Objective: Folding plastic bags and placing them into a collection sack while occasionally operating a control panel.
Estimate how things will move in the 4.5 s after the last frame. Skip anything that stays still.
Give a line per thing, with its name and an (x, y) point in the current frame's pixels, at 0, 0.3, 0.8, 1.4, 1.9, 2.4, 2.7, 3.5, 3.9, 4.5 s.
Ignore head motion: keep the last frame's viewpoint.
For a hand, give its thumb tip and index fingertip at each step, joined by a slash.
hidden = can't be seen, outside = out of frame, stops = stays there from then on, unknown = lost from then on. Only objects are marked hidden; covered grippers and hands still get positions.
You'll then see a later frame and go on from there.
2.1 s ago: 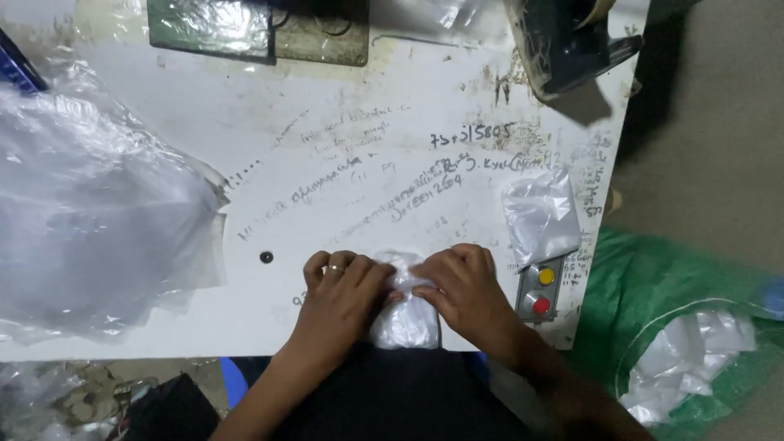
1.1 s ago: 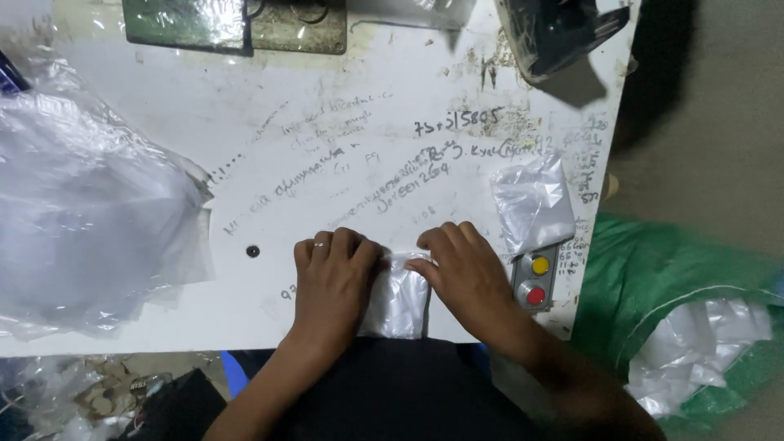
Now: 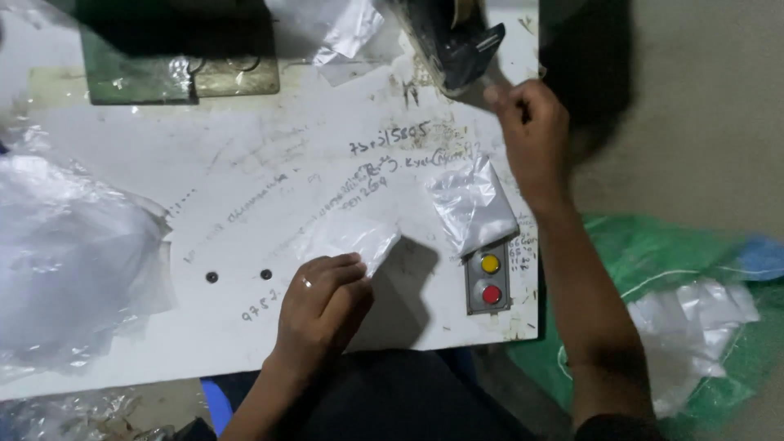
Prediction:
folded plastic bag packet: (355, 245) (383, 238) (491, 210) (483, 212) (731, 284) (662, 345) hidden hidden hidden hidden
folded plastic bag packet: (473, 206) (473, 206) (473, 206) (479, 194) (715, 272) (652, 331) hidden hidden hidden hidden
left hand: (368, 278)/(360, 287) (403, 270)/(400, 278) (445, 209)/(428, 203) (470, 234)/(430, 196) (469, 265)/(466, 234) (463, 253)/(458, 231) (437, 272)/(432, 248) (330, 282)/(329, 248) (343, 271)/(332, 224) outside/(7, 38)
right hand: (491, 94)/(505, 112) (416, 252)/(431, 279) (491, 195)/(503, 188) (483, 207)/(493, 182) (710, 277)/(760, 295) (631, 303)/(669, 289) (671, 284)/(700, 271) (301, 253)/(285, 222) (320, 291)/(317, 263) (355, 104)/(395, 76)

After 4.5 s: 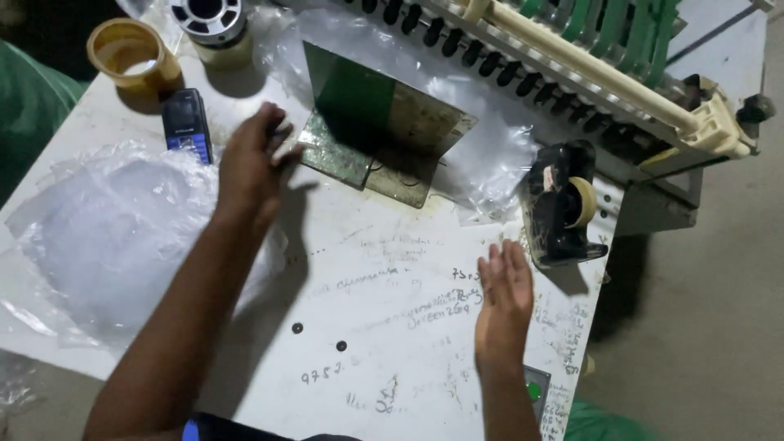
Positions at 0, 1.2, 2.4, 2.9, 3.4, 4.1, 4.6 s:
bundle of clear plastic bags: (492, 165) (548, 362) (431, 422) (476, 390) (470, 404) (410, 414) (366, 399)
bundle of clear plastic bags: (306, 37) (405, 337) (393, 297) stops
single clear plastic bag: hidden (348, 425) (293, 410) stops
clear plastic wrapper bag: hidden hidden hidden hidden (255, 310) (311, 358) (350, 369)
left hand: (268, 107)/(279, 114) (404, 301)/(417, 276) (413, 419)/(415, 421) outside (266, 311)/(243, 310) (312, 352)/(302, 358) (361, 350)/(360, 364)
right hand: (496, 259)/(514, 242) (570, 371)/(586, 345) (420, 433)/(449, 389) (495, 418)/(471, 370) (460, 403)/(478, 373) (401, 418)/(406, 370) (388, 422)/(373, 375)

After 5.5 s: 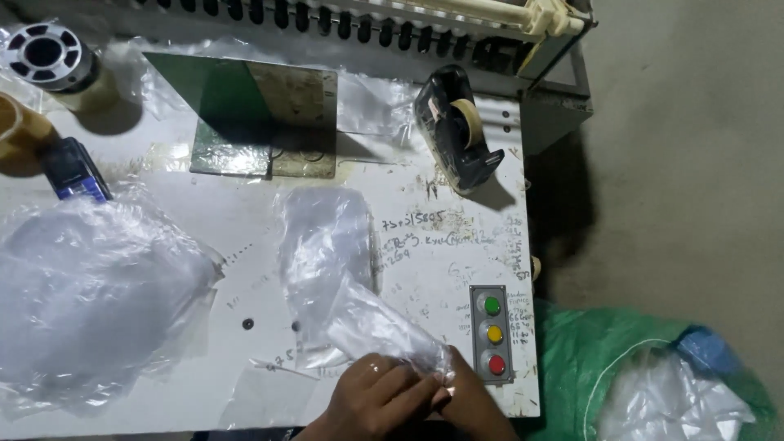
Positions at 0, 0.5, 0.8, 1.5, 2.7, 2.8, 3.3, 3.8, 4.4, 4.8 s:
bundle of clear plastic bags: (390, 333) (433, 319) (426, 312) (414, 373) (416, 302) (419, 299) (451, 314) (481, 269) (469, 263) (469, 263)
bundle of clear plastic bags: (326, 260) (326, 260) (326, 260) (326, 260) (326, 260) (326, 260) (326, 260) (326, 260) (326, 260) (346, 260)
single clear plastic bag: (272, 394) (272, 394) (272, 394) (272, 394) (272, 394) (272, 394) (272, 394) (297, 394) (336, 382) (447, 287)
left hand: (447, 387)/(437, 376) (420, 349)/(429, 309) (413, 301)/(419, 271) (408, 345)/(401, 340) (431, 323)/(423, 332) (441, 324)/(429, 331) (458, 319)/(452, 317) (283, 387)/(262, 371) (254, 284)/(253, 279) (336, 280)/(322, 259)
right hand: (418, 372)/(417, 351) (436, 335)/(455, 309) (414, 357)/(433, 318) (430, 349)/(425, 337) (502, 177)/(514, 197) (498, 186)/(512, 205) (467, 307)/(474, 319) (452, 312)/(455, 302) (354, 369)/(348, 358) (477, 303)/(481, 294)

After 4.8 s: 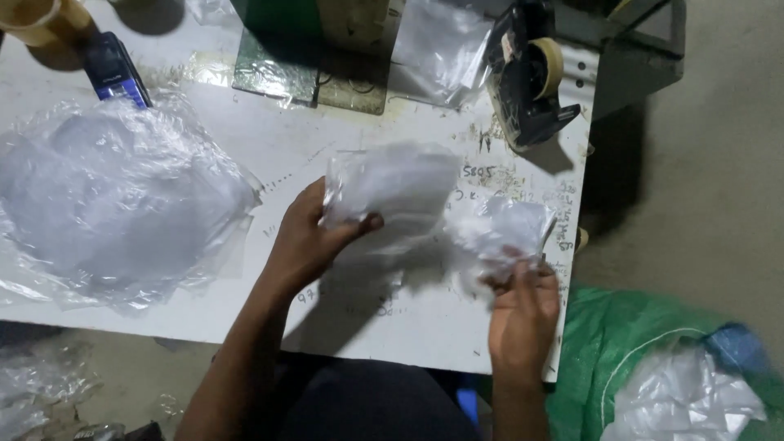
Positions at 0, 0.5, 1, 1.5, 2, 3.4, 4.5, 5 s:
bundle of clear plastic bags: (390, 202) (384, 339) (384, 325) (418, 274) (420, 282) (388, 280) (388, 251) (381, 288)
clear plastic wrapper bag: hidden hidden hidden hidden (236, 238) (340, 244) hidden hidden
left hand: (379, 221)/(364, 197) (345, 361)/(314, 381) (367, 306)/(344, 334) (325, 271)/(329, 272) (254, 241)/(232, 240) (399, 281)/(388, 276) (385, 274)/(386, 238) (374, 279)/(377, 276)
right hand: (522, 265)/(526, 257) (467, 385)/(410, 300) (380, 350)/(376, 324) (393, 293)/(397, 273) (406, 289)/(426, 256) (396, 283)/(416, 257) (396, 265)/(409, 249) (386, 314)/(397, 267)

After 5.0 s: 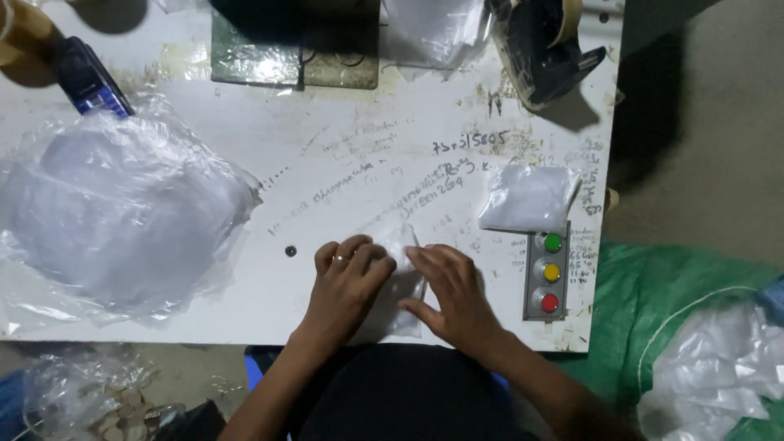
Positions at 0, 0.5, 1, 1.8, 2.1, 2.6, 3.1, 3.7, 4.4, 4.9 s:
bundle of clear plastic bags: (529, 198) (529, 198) (529, 198) (529, 198) (529, 198) (529, 198) (529, 198) (529, 198) (687, 246) hidden
bundle of clear plastic bags: (394, 279) (378, 275) (393, 312) (354, 260) (363, 259) (378, 245) (398, 276) (457, 256) (706, 230) hidden
left hand: (387, 270)/(389, 268) (368, 265)/(368, 259) (379, 286)/(372, 283) (362, 290)/(359, 293) (375, 286)/(369, 294) (407, 274)/(401, 277) (401, 272)/(380, 256) (394, 287)/(376, 251) (388, 277)/(382, 254) (395, 273)/(390, 252)
right hand: (403, 304)/(409, 257) (384, 324)/(376, 295) (399, 291)/(402, 282) (602, 13)/(594, 31) (583, 83)/(593, 102) (418, 259)/(419, 282) (406, 257)/(416, 225) (471, 264)/(464, 244) (667, 241)/(733, 272) unknown

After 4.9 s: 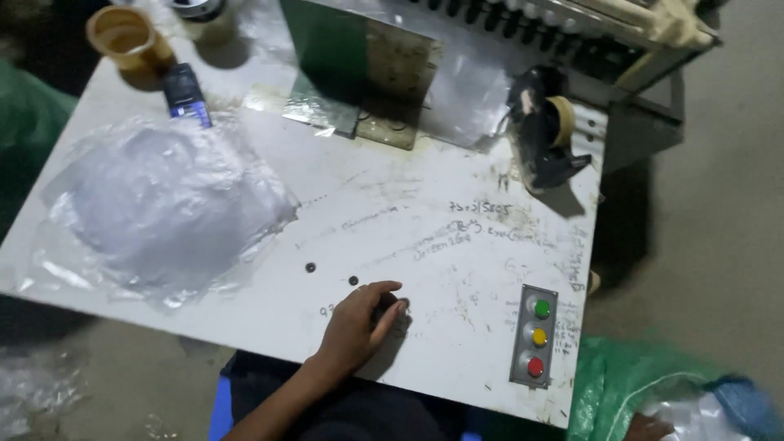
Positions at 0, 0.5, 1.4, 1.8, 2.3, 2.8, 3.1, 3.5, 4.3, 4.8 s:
bundle of clear plastic bags: (468, 96) (468, 96) (468, 96) (468, 96) (468, 96) (468, 96) (468, 96) (468, 96) (467, 95) (483, 224)
bundle of clear plastic bags: hidden hidden (246, 26) hidden hidden hidden hidden hidden (285, 1) (281, 57)
left hand: (399, 307)/(397, 288) (395, 308)/(395, 287) (373, 300)/(373, 273) (397, 232)/(392, 205) (394, 177)/(392, 172) (393, 180)/(393, 172) (392, 180)/(392, 172) (382, 164)/(387, 160) outside (286, 72)/(256, 54)

